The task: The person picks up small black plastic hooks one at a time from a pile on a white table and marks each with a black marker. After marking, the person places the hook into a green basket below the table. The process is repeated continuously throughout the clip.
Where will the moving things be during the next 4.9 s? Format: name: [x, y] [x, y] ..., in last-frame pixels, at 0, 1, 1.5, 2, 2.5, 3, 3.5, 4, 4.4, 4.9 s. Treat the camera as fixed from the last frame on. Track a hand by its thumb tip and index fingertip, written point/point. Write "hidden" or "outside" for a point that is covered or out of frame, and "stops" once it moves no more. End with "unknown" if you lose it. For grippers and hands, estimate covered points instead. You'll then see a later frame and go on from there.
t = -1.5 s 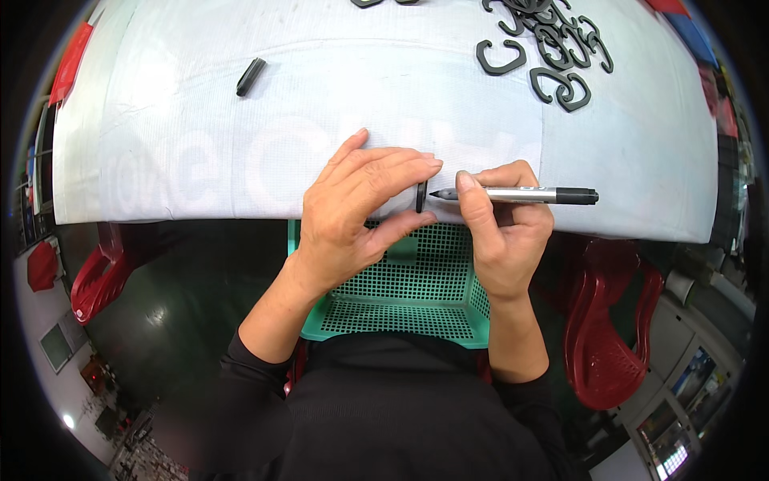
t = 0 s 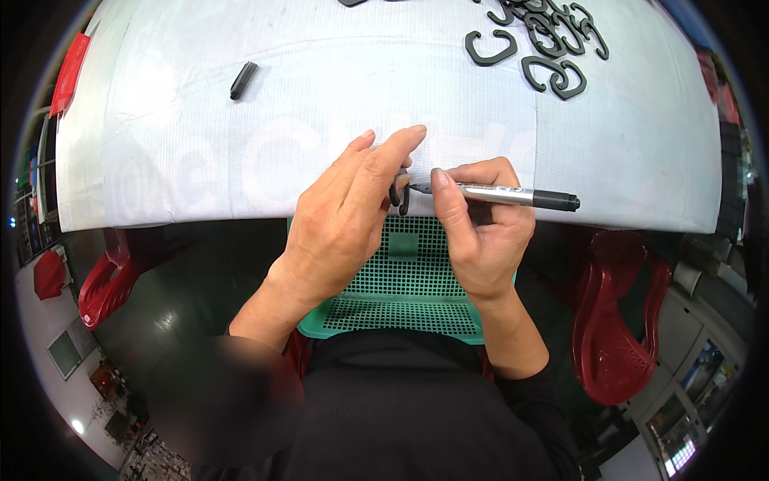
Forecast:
black and silver marker: [495, 195] [558, 206] [494, 81] [486, 211] [512, 189] [491, 158] [488, 155] [485, 154] [520, 167] [498, 170]
black plastic hook: [401, 195] [404, 259] hidden hidden hidden hidden hidden hidden hidden hidden
black plastic hook: [490, 49] [490, 49] [483, 48] [401, 151] [386, 152] [388, 152] [386, 152] [387, 152] [393, 151] [401, 134]
left hand: [382, 177]/[420, 127] [375, 241]/[425, 206] [375, 264]/[390, 244] [386, 144]/[420, 127] [376, 143]/[384, 117] [375, 139]/[385, 116] [375, 141]/[385, 117] [373, 143]/[380, 119] [378, 144]/[383, 119] [388, 142]/[394, 100]
right hand: [434, 175]/[447, 187] [542, 165]/[541, 134] [476, 68]/[483, 43] [418, 203]/[431, 198] [461, 167]/[459, 137] [434, 137]/[444, 150] [430, 138]/[440, 151] [428, 138]/[438, 150] [481, 137]/[487, 145] [446, 145]/[453, 152]

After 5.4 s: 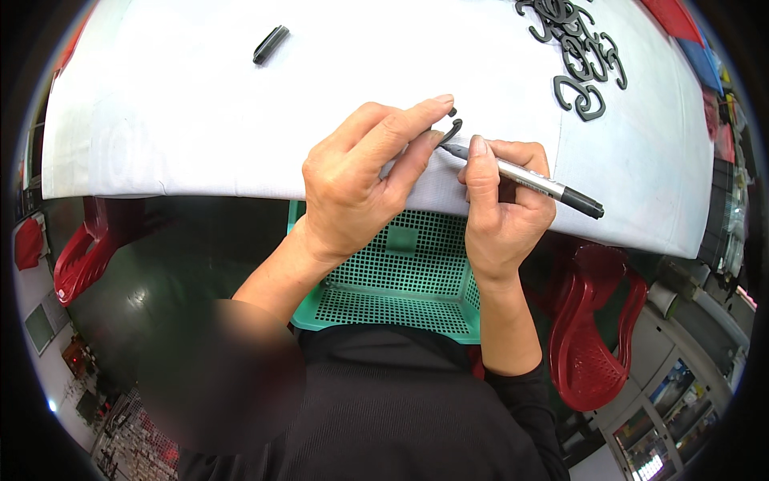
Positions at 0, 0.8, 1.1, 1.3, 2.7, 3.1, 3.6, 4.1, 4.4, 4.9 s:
black and silver marker: [523, 177] [615, 182] [576, 136] [565, 146] [514, 170] [509, 166] [509, 167] [559, 190] [529, 184] [515, 178]
black plastic hook: [570, 91] [570, 91] [570, 93] [541, 101] [406, 157] [407, 157] [409, 157] [423, 147] [428, 132] [426, 133]
left hand: [429, 135]/[448, 98] [432, 266]/[472, 261] [434, 279]/[464, 268] [434, 197]/[456, 177] [397, 146]/[397, 131] [397, 146]/[401, 129] [398, 147]/[405, 131] [409, 148]/[401, 137] [418, 147]/[398, 142] [419, 147]/[396, 145]
right hand: [475, 144]/[480, 152] [609, 141]/[616, 128] [560, 114]/[571, 98] [526, 121]/[541, 110] [464, 139]/[475, 161] [456, 137]/[472, 159] [458, 138]/[470, 162] [537, 150]/[544, 173] [487, 150]/[499, 168] [463, 146]/[474, 164]

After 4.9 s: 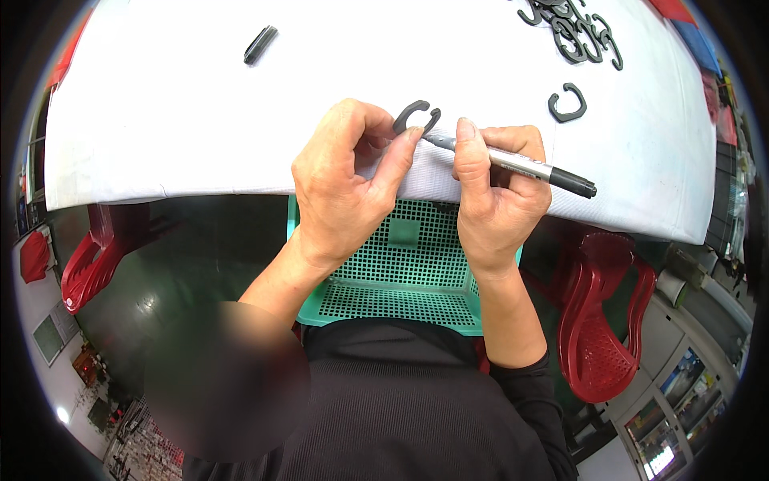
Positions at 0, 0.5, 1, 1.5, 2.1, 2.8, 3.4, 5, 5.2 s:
black and silver marker: [511, 161] [509, 160] [631, 175] [563, 144] [549, 159] [519, 163] [517, 163] [518, 169] [527, 172]
black plastic hook: [416, 119] [416, 119] [447, 224] hidden hidden hidden hidden hidden hidden
black plastic hook: [567, 103] [567, 103] [567, 103] [524, 104] [416, 145] [421, 152] [422, 155] [422, 175] [420, 174]
left hand: [411, 135]/[388, 134] [412, 135]/[389, 134] [422, 223]/[420, 209] [437, 163]/[452, 119] [416, 167]/[407, 117] [417, 180]/[416, 132] [420, 182]/[420, 134] [381, 160]/[421, 148] [377, 161]/[419, 148]
right hand: [454, 131]/[468, 149] [451, 130]/[465, 148] [617, 130]/[625, 116] [508, 127]/[549, 103] [519, 136]/[506, 116] [469, 137]/[478, 154] [464, 140]/[477, 158] [464, 147]/[479, 165] [481, 148]/[496, 160]

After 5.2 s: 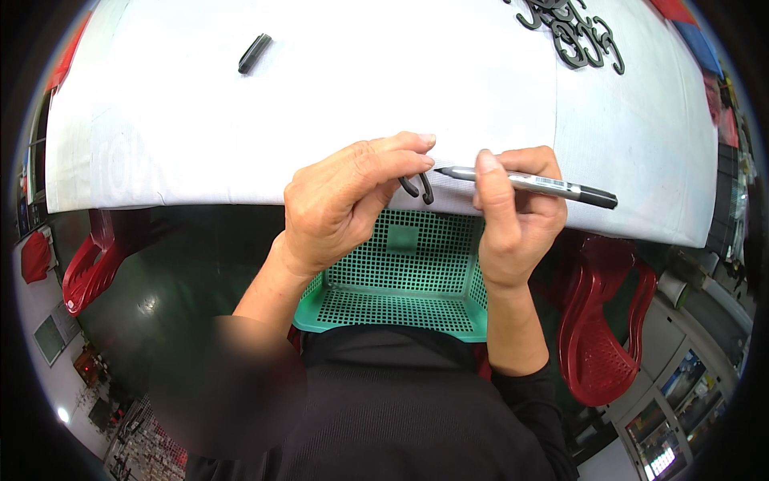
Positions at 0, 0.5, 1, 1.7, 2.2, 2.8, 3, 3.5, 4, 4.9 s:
black and silver marker: [526, 183] [597, 104] [579, 147] [538, 173] [506, 186] [501, 179] [501, 178] [533, 197] [504, 190] [606, 115]
black plastic hook: [571, 51] [567, 44] [480, 121] [399, 163] [397, 168] [398, 165] [399, 166] [403, 178] [399, 184] hidden
left hand: [375, 170]/[416, 158] [370, 223]/[437, 215] [416, 159]/[427, 87] [394, 190]/[412, 138] [396, 194]/[404, 138] [398, 187]/[406, 133] [398, 187]/[407, 133] [364, 181]/[406, 144] [370, 178]/[416, 146] [388, 237]/[422, 204]
right hand: [480, 158]/[494, 170] [582, 77]/[587, 62] [521, 111]/[533, 101] [502, 139]/[493, 134] [460, 155]/[477, 179] [451, 148]/[468, 173] [451, 148]/[468, 173] [509, 162]/[520, 183] [458, 158]/[473, 183] [578, 72]/[582, 58]

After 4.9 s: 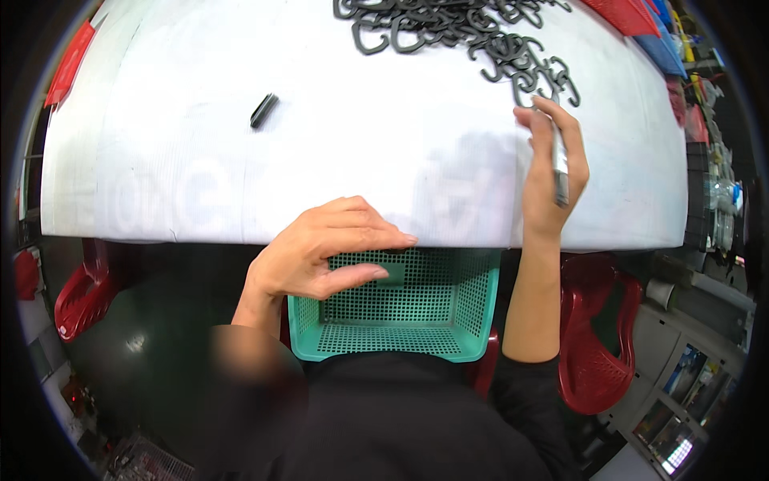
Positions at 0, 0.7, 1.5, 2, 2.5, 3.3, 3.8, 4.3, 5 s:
black and silver marker: [558, 150] [477, 211] [476, 222] [472, 221] [489, 224] [476, 229] [475, 229] [531, 206] [490, 162]
black plastic hook: [525, 89] [408, 169] [391, 218] [391, 222] [391, 219] [394, 234] [395, 234] hidden hidden
black plastic hook: hidden [500, 89] [500, 89] [500, 89] [500, 89] [500, 89] [500, 89] [500, 89] [461, 118]
left hand: [380, 271]/[407, 241] [394, 189]/[389, 126] [383, 234]/[394, 197] [385, 238]/[396, 198] [384, 230]/[396, 193] [373, 227]/[396, 221] [377, 227]/[399, 220] [359, 261]/[398, 253] [360, 215]/[383, 184]
right hand: [532, 117]/[535, 104] [429, 200]/[438, 190] [440, 201]/[454, 217] [432, 197]/[446, 218] [464, 198]/[476, 217] [438, 205]/[450, 226] [433, 205]/[448, 224] [499, 173]/[509, 163] [469, 144]/[470, 135]

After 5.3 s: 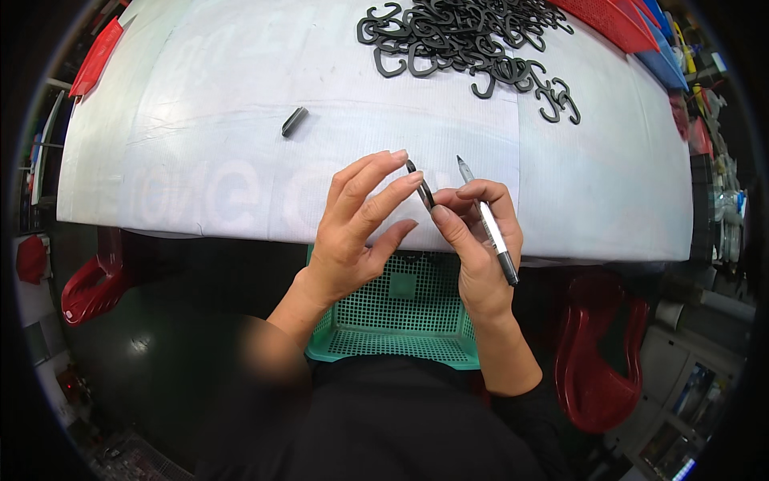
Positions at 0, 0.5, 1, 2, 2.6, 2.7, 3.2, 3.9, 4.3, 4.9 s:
black and silver marker: [488, 219] [489, 218] [510, 214] [472, 218] [475, 218] [493, 222] [476, 226] [471, 226] [485, 224] [483, 214]
black plastic hook: [421, 186] [423, 194] [402, 203] [398, 215] [398, 216] [400, 213] [410, 195] [408, 195] [400, 196] [427, 220]
left hand: [398, 216]/[408, 161] [408, 210]/[401, 151] [389, 201]/[401, 172] [382, 210]/[409, 184] [382, 208]/[404, 187] [383, 208]/[403, 183] [395, 199]/[408, 168] [396, 200]/[407, 169] [395, 205]/[392, 162] [411, 229]/[431, 184]
right hand: [438, 212]/[456, 196] [452, 214]/[469, 193] [499, 193]/[487, 170] [430, 202]/[441, 215] [435, 202]/[446, 214] [460, 201]/[470, 210] [440, 205]/[449, 213] [431, 202]/[443, 211] [452, 199]/[460, 180] [439, 196]/[450, 177]

